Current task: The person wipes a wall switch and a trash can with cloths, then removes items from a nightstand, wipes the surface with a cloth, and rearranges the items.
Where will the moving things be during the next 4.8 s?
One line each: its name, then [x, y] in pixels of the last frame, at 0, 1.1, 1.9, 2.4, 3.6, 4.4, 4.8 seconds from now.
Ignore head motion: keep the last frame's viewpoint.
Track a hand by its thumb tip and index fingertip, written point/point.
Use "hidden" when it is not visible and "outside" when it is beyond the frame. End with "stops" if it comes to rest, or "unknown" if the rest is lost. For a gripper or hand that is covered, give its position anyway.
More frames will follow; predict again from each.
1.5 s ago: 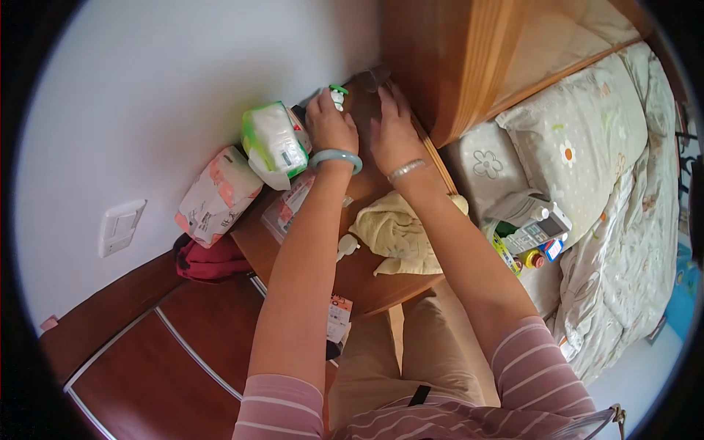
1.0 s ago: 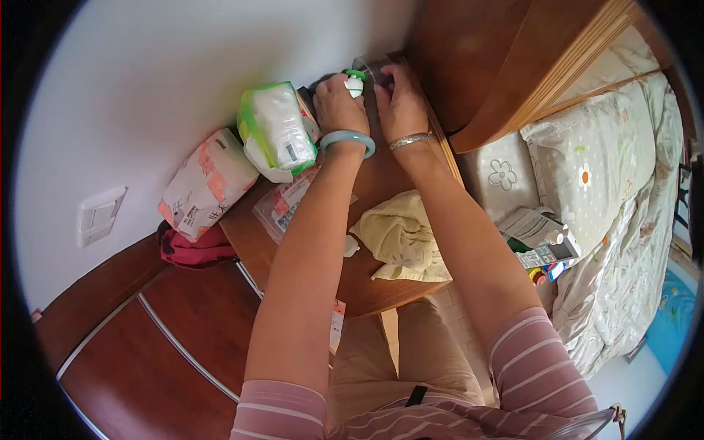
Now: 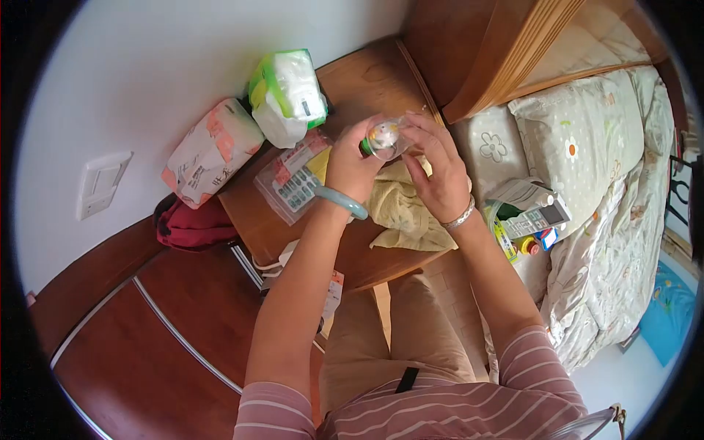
small white and green figurine: [381, 137] [249, 219] stops
clear plastic cup: [391, 137] [250, 219] stops
yellow cloth: [405, 209] [401, 198] [375, 82] [375, 93] [377, 118] [377, 98] [391, 122]
clear bag of pill blister packs: [295, 178] [295, 178] [295, 178] [312, 169] [412, 217] [380, 242] [380, 242]
left hand: [386, 149]/[375, 116] [260, 232]/[245, 206] [261, 236]/[242, 205] [304, 180]/[289, 148] [387, 220]/[397, 174] [341, 143]/[295, 148] [328, 124]/[332, 127]
right hand: [410, 158]/[406, 127] [407, 211]/[416, 187] [365, 73]/[386, 52] [369, 92]/[387, 70] [435, 211]/[440, 201] [368, 112]/[366, 78] [383, 135]/[386, 104]

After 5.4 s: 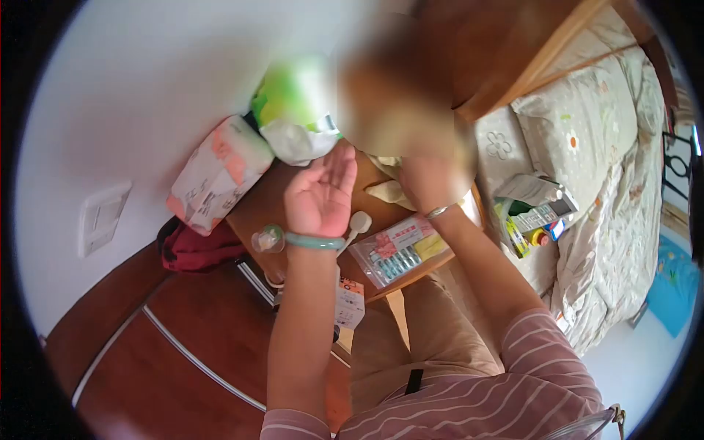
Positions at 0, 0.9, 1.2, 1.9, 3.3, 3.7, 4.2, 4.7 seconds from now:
yellow cloth: [407, 148] [415, 181] [415, 181] [415, 181] [415, 181] [415, 181] [405, 171] [361, 149]
green tissue pack: [295, 108] [308, 104] [306, 115] [327, 159] [408, 347] [362, 375] [304, 358] [249, 346]
red and white medicine box: hidden hidden hidden [334, 120] [416, 308] [367, 339] [297, 329] [240, 307]
black phone box: hidden hidden hidden hidden [396, 301] [338, 340] [311, 321] [260, 293]
left hand: [316, 166]/[323, 147] [282, 182]/[283, 167] [299, 164]/[293, 152] [279, 173]/[294, 152] [383, 349]/[378, 324] [340, 371]/[344, 349] [260, 359]/[278, 340] [225, 348]/[228, 322]
right hand: [403, 167]/[399, 136] [334, 63]/[323, 75] [329, 93]/[318, 91] [342, 83]/[337, 103] [441, 343]/[448, 306] [394, 372]/[393, 336] [373, 218]/[377, 180] [336, 117]/[323, 93]

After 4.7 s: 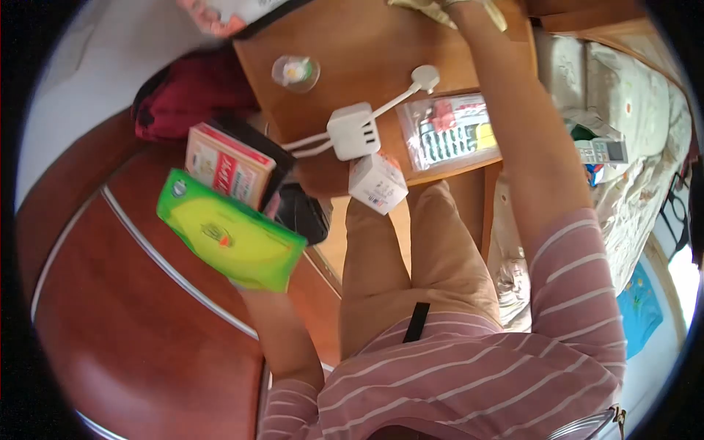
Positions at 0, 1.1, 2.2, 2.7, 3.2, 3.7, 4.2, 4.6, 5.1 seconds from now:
yellow cloth: [440, 9] [489, 9] outside [486, 13] [483, 12] [483, 12] [483, 12] [483, 12] [474, 13]
green tissue pack: [229, 233] [206, 279] [223, 217] [209, 139] [164, 132] [170, 98] [207, 164] [226, 192] [228, 179]
red and white medicine box: [229, 167] [187, 239] [217, 160] [218, 75] [160, 83] [171, 45] [209, 103] [224, 132] [224, 125]
black phone box: [262, 148] [197, 222] [241, 144] [241, 63] [187, 71] [199, 31] [233, 83] [246, 110] [246, 107]
pink and white tissue pack: [231, 13] [231, 13] [231, 13] [231, 13] [231, 13] outside [282, 27] [298, 62] [309, 63]
left hand: [197, 231]/[206, 190] [185, 288]/[178, 263] [195, 220]/[201, 189] [182, 141]/[185, 113] [141, 152]/[147, 114] [149, 99]/[164, 61] [219, 127]/[212, 112] [198, 168]/[211, 135] [193, 175]/[206, 139]
right hand: outside outside outside [475, 12]/outside outside outside outside [358, 28]/[346, 16] [467, 12]/outside

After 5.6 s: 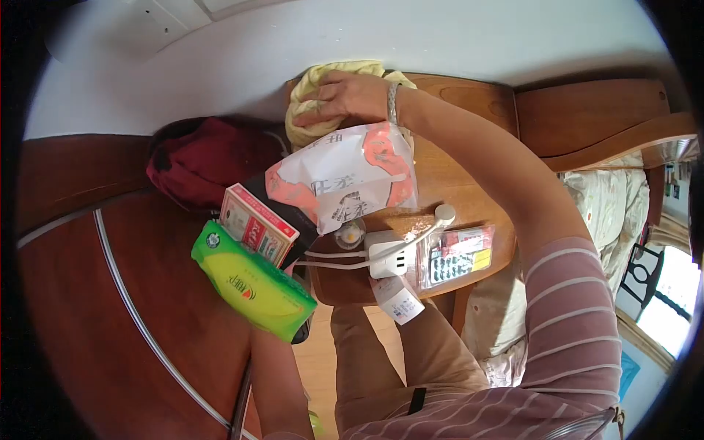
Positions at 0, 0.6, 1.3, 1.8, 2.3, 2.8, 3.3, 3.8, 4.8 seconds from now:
yellow cloth: [330, 97] [476, 120] [387, 100] [478, 130] [478, 130] [478, 130] [440, 148] [406, 156] [371, 169]
green tissue pack: [253, 284] [262, 278] [254, 284] [254, 265] [237, 189] [234, 159] [227, 200] [274, 259] [280, 264]
red and white medicine box: [259, 224] [272, 220] [265, 226] [267, 210] [251, 134] [240, 101] [226, 140] [283, 201] [287, 214]
black phone box: [286, 218] [297, 210] [287, 216] [294, 202] [283, 133] [272, 107] [261, 143] [309, 198] [319, 226]
pink and white tissue pack: [343, 176] [356, 182] [361, 191] [367, 187] [356, 113] [350, 84] stops
left hand: [230, 251]/[245, 218] [225, 243]/[241, 213] [231, 237]/[251, 208] [235, 236]/[256, 207] [219, 180]/[245, 145] [212, 153]/[239, 119] [223, 189]/[242, 164] [245, 239]/[265, 211] [259, 251]/[282, 226]
right hand: [333, 119]/[298, 124] [479, 124]/[467, 93] [402, 120]/[370, 123] [471, 187]/[468, 139] [394, 155]/[397, 129] [441, 135]/[461, 96] [451, 175]/[434, 144] [401, 175]/[375, 148] [350, 175]/[325, 153]

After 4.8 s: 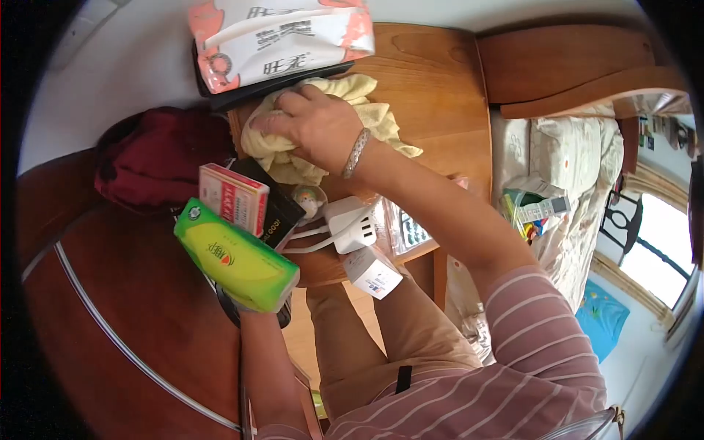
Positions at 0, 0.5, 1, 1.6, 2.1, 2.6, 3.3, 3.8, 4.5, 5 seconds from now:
yellow cloth: [313, 130] [413, 107] [447, 111] stops
green tissue pack: [235, 256] [271, 246] [296, 243] [460, 105] [460, 47] [478, 69] [429, 133] [467, 127] [484, 106] [421, 33]
red and white medicine box: [233, 199] [258, 176] [306, 160] [497, 54] [446, 30] [408, 18] [405, 28] [405, 28] [405, 28] hidden
black phone box: [272, 205] [301, 212] [348, 217] hidden hidden [400, 18] [400, 24] [400, 24] [400, 24] hidden
white tissue sheet: hidden hidden hidden hidden hidden hidden hidden [458, 156] [547, 117] [460, 77]
left hand: [212, 246]/[230, 213] [215, 241]/[236, 211] [239, 216]/[263, 177] [414, 80]/[426, 73] [433, 21]/[427, 19] [454, 80]/[435, 56] [385, 128]/[376, 110] [410, 102]/[417, 95] [429, 71]/[433, 74] [430, 58]/[393, 64]
right hand: [296, 142]/[262, 122] [419, 116]/[395, 86] [414, 114]/[416, 85] [483, 69]/[467, 49] [462, 35]/[438, 31] [413, 31]/[400, 30] [410, 34]/[426, 23] [474, 154]/[479, 126] [576, 97]/[556, 85] [451, 49]/[438, 51]

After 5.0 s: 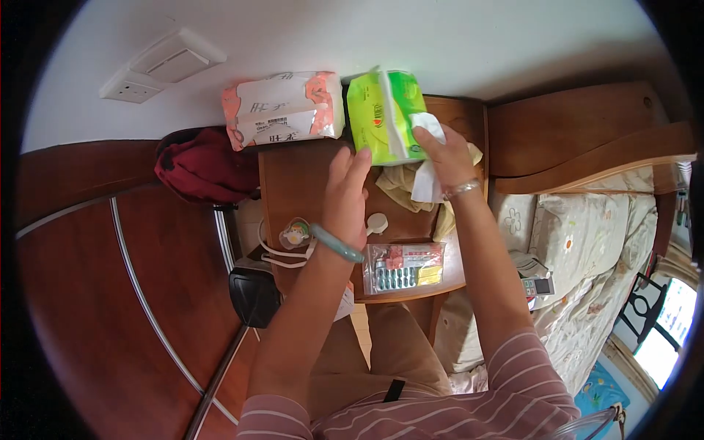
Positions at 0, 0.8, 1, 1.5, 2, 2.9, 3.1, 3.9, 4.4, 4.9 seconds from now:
white tissue sheet: [428, 154] [454, 238] [436, 361] hidden hidden hidden hidden hidden hidden hidden
left hand: [363, 148]/[360, 144] [432, 265]/[429, 234] [417, 340]/[420, 328] unknown
right hand: [417, 129]/[416, 128] [456, 221]/[454, 196] [442, 372]/[451, 334] unknown

